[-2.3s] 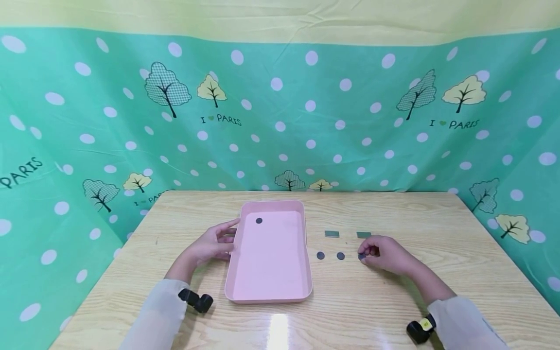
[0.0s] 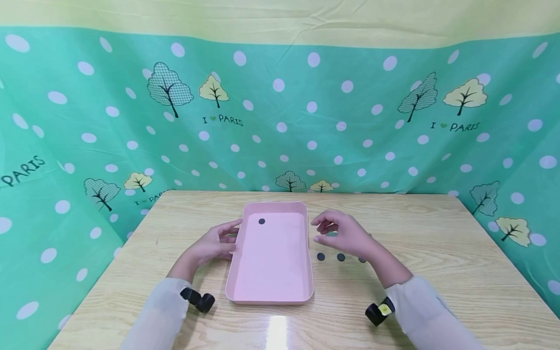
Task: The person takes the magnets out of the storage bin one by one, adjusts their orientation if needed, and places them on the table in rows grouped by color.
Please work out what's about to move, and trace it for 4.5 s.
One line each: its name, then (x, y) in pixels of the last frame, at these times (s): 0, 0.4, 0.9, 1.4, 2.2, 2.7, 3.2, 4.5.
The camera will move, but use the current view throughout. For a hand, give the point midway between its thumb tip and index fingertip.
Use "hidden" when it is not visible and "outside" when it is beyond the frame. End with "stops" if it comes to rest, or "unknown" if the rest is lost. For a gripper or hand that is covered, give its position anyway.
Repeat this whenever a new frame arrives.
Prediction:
right hand: (311, 234) (300, 225) (287, 218) (277, 215) (264, 215) (260, 221) (257, 226) (260, 233)

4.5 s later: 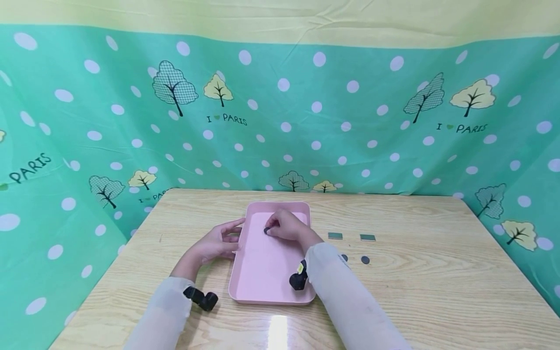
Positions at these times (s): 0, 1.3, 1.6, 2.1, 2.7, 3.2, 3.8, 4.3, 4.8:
round black magnet: (266, 230) (269, 226) (274, 224) (281, 227) (295, 229) (309, 235) (328, 238) (344, 238) (365, 239)
right hand: (262, 233) (266, 229) (270, 228) (278, 231) (293, 232) (307, 239) (326, 242) (344, 241) (365, 244)

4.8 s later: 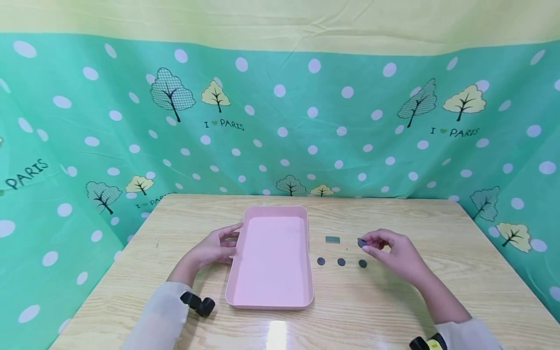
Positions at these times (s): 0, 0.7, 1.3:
round black magnet: (361, 242) (382, 249) (385, 260)
right hand: (362, 247) (383, 252) (385, 265)

